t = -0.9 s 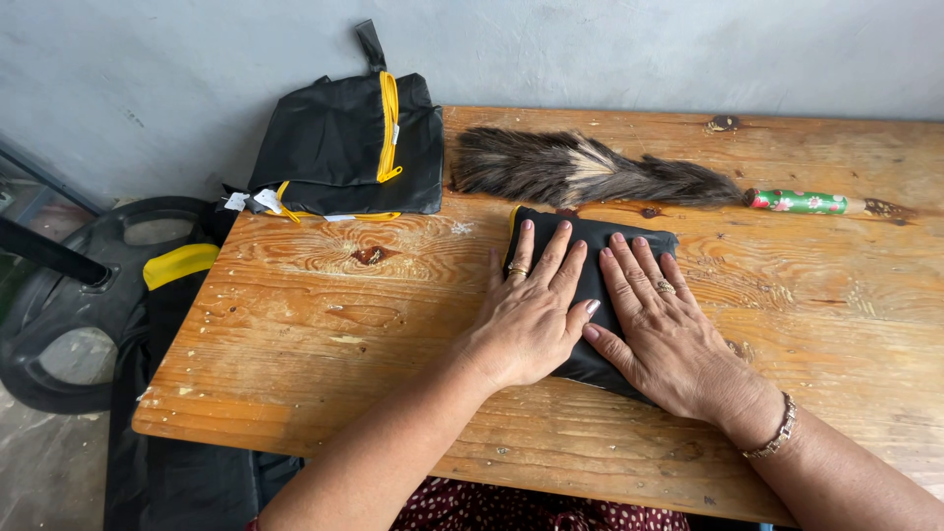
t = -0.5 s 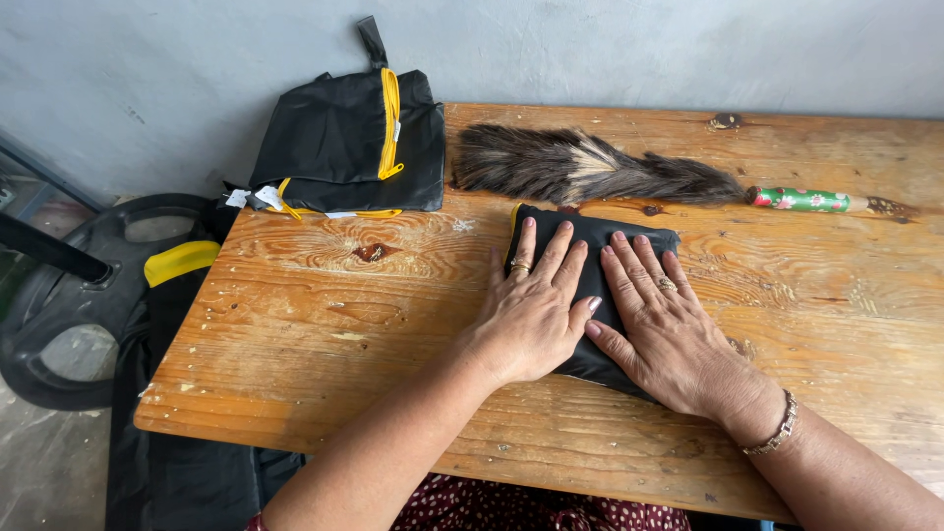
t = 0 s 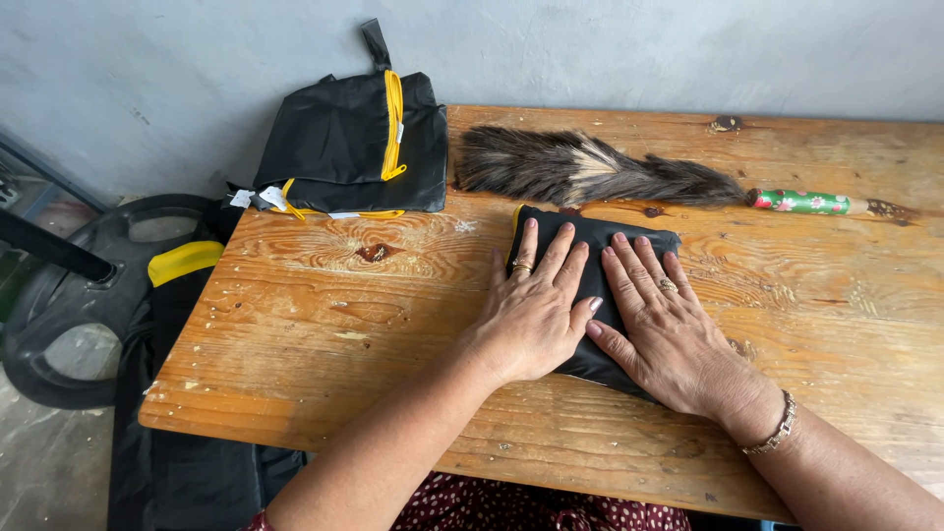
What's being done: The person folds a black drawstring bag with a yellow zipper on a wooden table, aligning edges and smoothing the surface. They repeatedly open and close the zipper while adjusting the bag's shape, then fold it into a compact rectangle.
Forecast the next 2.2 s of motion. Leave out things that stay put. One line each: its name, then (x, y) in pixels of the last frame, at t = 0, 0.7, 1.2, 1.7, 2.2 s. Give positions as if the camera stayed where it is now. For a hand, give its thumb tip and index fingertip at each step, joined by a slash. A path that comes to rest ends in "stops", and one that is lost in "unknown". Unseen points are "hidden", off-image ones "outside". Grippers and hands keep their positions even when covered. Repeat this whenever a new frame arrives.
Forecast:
left hand: (597, 301)/(582, 246) (600, 240)/(573, 211) (595, 245)/(573, 215) stops
right hand: (593, 333)/(606, 254) (616, 283)/(635, 231) stops

